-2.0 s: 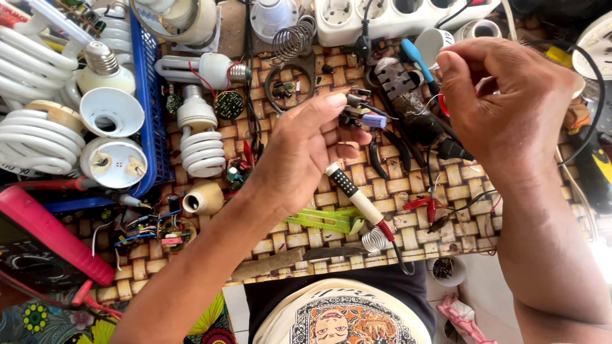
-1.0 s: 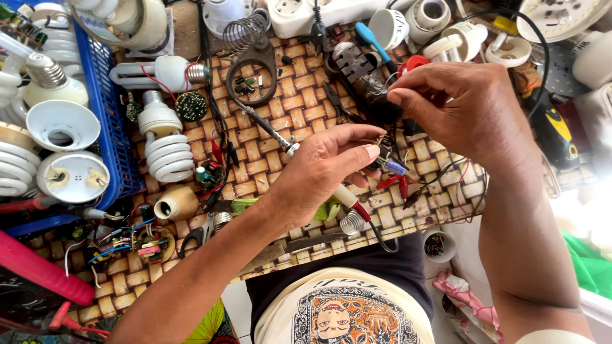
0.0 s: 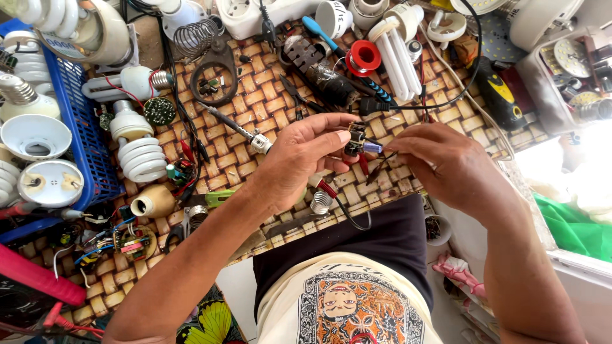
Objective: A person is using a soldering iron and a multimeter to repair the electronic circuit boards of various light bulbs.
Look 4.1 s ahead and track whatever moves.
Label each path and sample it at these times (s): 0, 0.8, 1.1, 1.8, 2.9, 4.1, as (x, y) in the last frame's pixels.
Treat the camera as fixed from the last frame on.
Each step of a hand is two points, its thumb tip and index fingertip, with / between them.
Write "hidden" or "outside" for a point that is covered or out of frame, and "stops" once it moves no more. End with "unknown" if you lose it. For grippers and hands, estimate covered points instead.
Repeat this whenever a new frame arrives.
round circuit board with blue capacitor: (357, 140) (337, 134) (332, 127) (328, 126) (326, 130) (333, 128)
black wire with alligator clip: (374, 175) (372, 171) (370, 167) (385, 140) (366, 141) (367, 137)
left hand: (348, 137)/(359, 124) (323, 131)/(342, 116) (320, 125)/(339, 111) (314, 119)/(334, 108) (314, 121)/(335, 111) (320, 123)/(332, 111)
right hand: (406, 157)/(388, 146) (384, 172)/(366, 152) (379, 171)/(365, 153) (384, 146)/(375, 133) (364, 133)/(358, 130) (366, 131)/(362, 126)

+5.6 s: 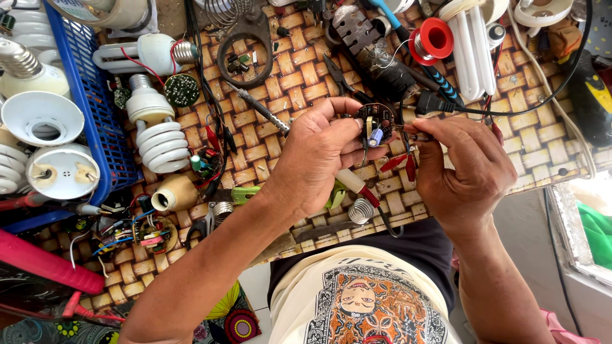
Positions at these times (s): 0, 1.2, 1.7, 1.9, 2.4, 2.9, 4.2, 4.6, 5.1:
round circuit board with blue capacitor: (376, 125) (381, 127) (382, 124) (382, 126) (380, 126) (381, 126) (435, 177) (432, 173) (408, 122)
black wire with alligator clip: (410, 128) (408, 138) (408, 129) (410, 131) (410, 131) (411, 128) (460, 179) (460, 177) (439, 132)
thin red wire with metal clip: hidden hidden hidden hidden hidden hidden (483, 200) (490, 205) (484, 161)
left hand: (362, 122)/(358, 110) (368, 121)/(369, 114) (368, 119)/(370, 114) (367, 121)/(370, 114) (368, 119)/(370, 114) (368, 119)/(371, 115) (425, 173)/(428, 161) (420, 171)/(422, 157) (381, 131)/(397, 112)
right hand: (432, 122)/(418, 125) (432, 115)/(443, 99) (420, 133)/(417, 120) (425, 134)/(414, 121) (426, 136)/(414, 123) (424, 135)/(424, 113) (476, 209)/(499, 197) (497, 210)/(502, 201) (496, 167)/(504, 148)

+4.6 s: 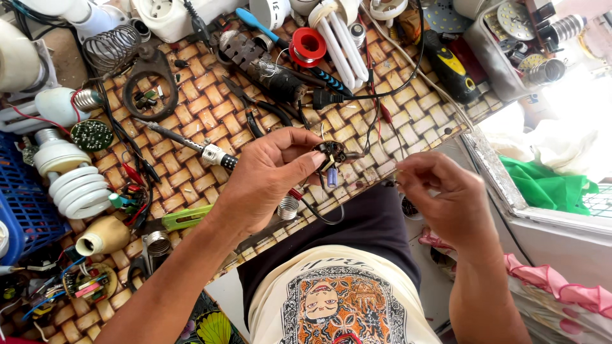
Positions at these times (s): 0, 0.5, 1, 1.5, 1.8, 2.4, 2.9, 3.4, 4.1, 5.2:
round circuit board with blue capacitor: (331, 158) (288, 118) (296, 130) (311, 151) (320, 146) (327, 140) (322, 142) (317, 141) (316, 145) (313, 147)
black wire with alligator clip: (354, 155) (315, 120) (312, 132) (322, 144) hidden hidden hidden hidden hidden hidden
thin red wire with metal clip: (394, 174) (366, 136) (370, 159) (363, 147) (345, 129) (336, 122) (333, 127) (335, 126) (333, 130) (321, 131)
black alligator clip sleeve: (389, 184) (389, 184) (389, 184) (389, 184) (389, 184) (389, 184) (389, 184) (389, 184) (442, 59) (349, 119)
left hand: (319, 158)/(321, 146) (266, 130)/(278, 111) (274, 135)/(283, 119) (296, 148)/(303, 139) (302, 141)/(316, 130) (318, 125)/(333, 124) (315, 123)/(331, 128) (310, 120)/(323, 131) (310, 124)/(320, 132) (313, 124)/(322, 139)
right hand: (401, 177)/(402, 168) (378, 140)/(374, 122) (376, 152)/(371, 146) (365, 158)/(370, 140) (351, 127)/(353, 119) (346, 113)/(343, 115) (352, 113)/(336, 120) (366, 184)/(374, 157) (414, 70)/(422, 61) (339, 117)/(318, 120)

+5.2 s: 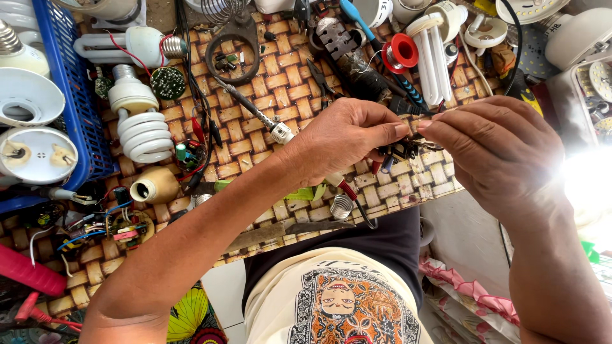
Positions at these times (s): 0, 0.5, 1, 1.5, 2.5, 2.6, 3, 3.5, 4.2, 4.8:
round circuit board with blue capacitor: (400, 149) (399, 145) (429, 126) (438, 133) (427, 115) (425, 114) (418, 119) (416, 128) (427, 119) (426, 117)
lead with two red alligator clips: (374, 166) (374, 166) (374, 166) (374, 166) (374, 166) (374, 166) (425, 155) (413, 165) (421, 161) (418, 160)
black alligator clip sleeve: (427, 132) (444, 126) (459, 120) (476, 141) (479, 125) (477, 123) (468, 131) (460, 142) (476, 119) (475, 114)
left hand: (410, 127)/(410, 144) (410, 118)/(413, 136) (419, 150)/(433, 109) (408, 156)/(416, 114) (395, 121)/(405, 109) (394, 119)/(405, 107) (388, 120)/(397, 111) (390, 127)/(398, 122) (396, 131)/(402, 122) (397, 132)/(402, 122)
right hand: (445, 126)/(420, 124) (439, 127)/(416, 124) (470, 113)/(465, 111) (469, 140)/(479, 135) (421, 165)/(426, 159) (379, 164)/(400, 155) (415, 156)/(427, 166) (412, 175)/(416, 162) (417, 164)/(419, 159) (414, 163)/(414, 154)

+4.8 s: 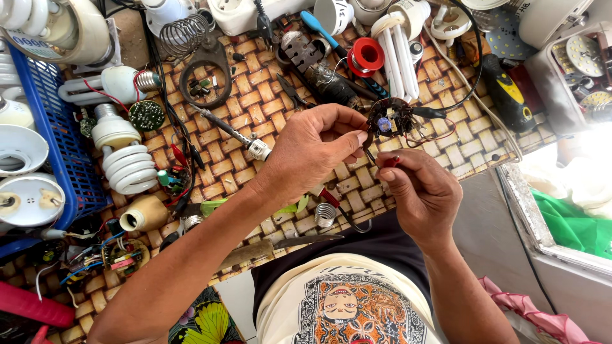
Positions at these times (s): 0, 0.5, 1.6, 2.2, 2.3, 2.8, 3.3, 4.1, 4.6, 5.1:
round circuit board with blue capacitor: (390, 118) (390, 121) (388, 121) (387, 124) (387, 123) (379, 108) (381, 112) (384, 112) (397, 123) (393, 134)
lead with two red alligator clips: (389, 161) (359, 181) (371, 195) (367, 199) (366, 199) (377, 195) (428, 153) (427, 140) (412, 151) (409, 157)
black alligator clip sleeve: (429, 113) (429, 116) (427, 117) (426, 117) (427, 115) (418, 98) (420, 104) (422, 98) (433, 110) (433, 125)
left hand: (364, 136)/(369, 125) (361, 137)/(368, 125) (359, 135)/(366, 124) (364, 143)/(365, 136) (364, 140)/(365, 134) (356, 125)/(359, 119) (354, 125)/(356, 118) (364, 133)/(362, 126) (373, 148)/(368, 133) (365, 142)/(364, 136)
right hand: (385, 166)/(385, 156) (346, 182)/(350, 169) (365, 217)/(370, 189) (435, 137)/(442, 130) (438, 134)/(446, 130) (361, 198)/(366, 175) (413, 153)/(415, 140) (423, 148)/(422, 137) (411, 153)/(416, 150) (408, 157)/(415, 154)

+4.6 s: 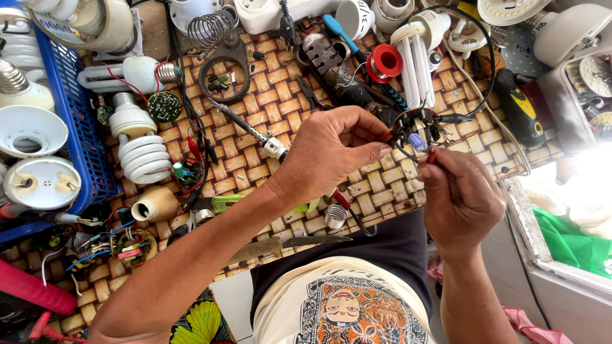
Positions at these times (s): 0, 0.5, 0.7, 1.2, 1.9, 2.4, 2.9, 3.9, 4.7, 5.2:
round circuit board with blue capacitor: (416, 129) (412, 139) (411, 138) (410, 142) (402, 125) (394, 116) (361, 126) (339, 139) (337, 134) (326, 124)
lead with two red alligator clips: (430, 157) (426, 163) (422, 165) (420, 167) (389, 201) (400, 203) (387, 206) (374, 208) (374, 208) (358, 212)
black alligator clip sleeve: (453, 118) (454, 133) (452, 132) (451, 138) (441, 115) (418, 91) (373, 94) (343, 109) (338, 104) (331, 98)
left hand: (391, 153)/(387, 137) (384, 146)/(384, 140) (381, 145)/(383, 139) (381, 146)/(382, 140) (374, 147)/(378, 134) (386, 149)/(380, 141) (371, 156)/(366, 152) (203, 229)/(201, 219) (170, 242)/(171, 234) (175, 237)/(176, 230)
right hand: (429, 159)/(433, 156) (424, 163)/(432, 160) (420, 164)/(429, 161) (420, 166)/(427, 163) (381, 212)/(386, 185) (404, 190)/(388, 176) (376, 161)/(385, 146) (361, 160)/(362, 152) (358, 153)/(361, 147) (349, 155)/(352, 147)

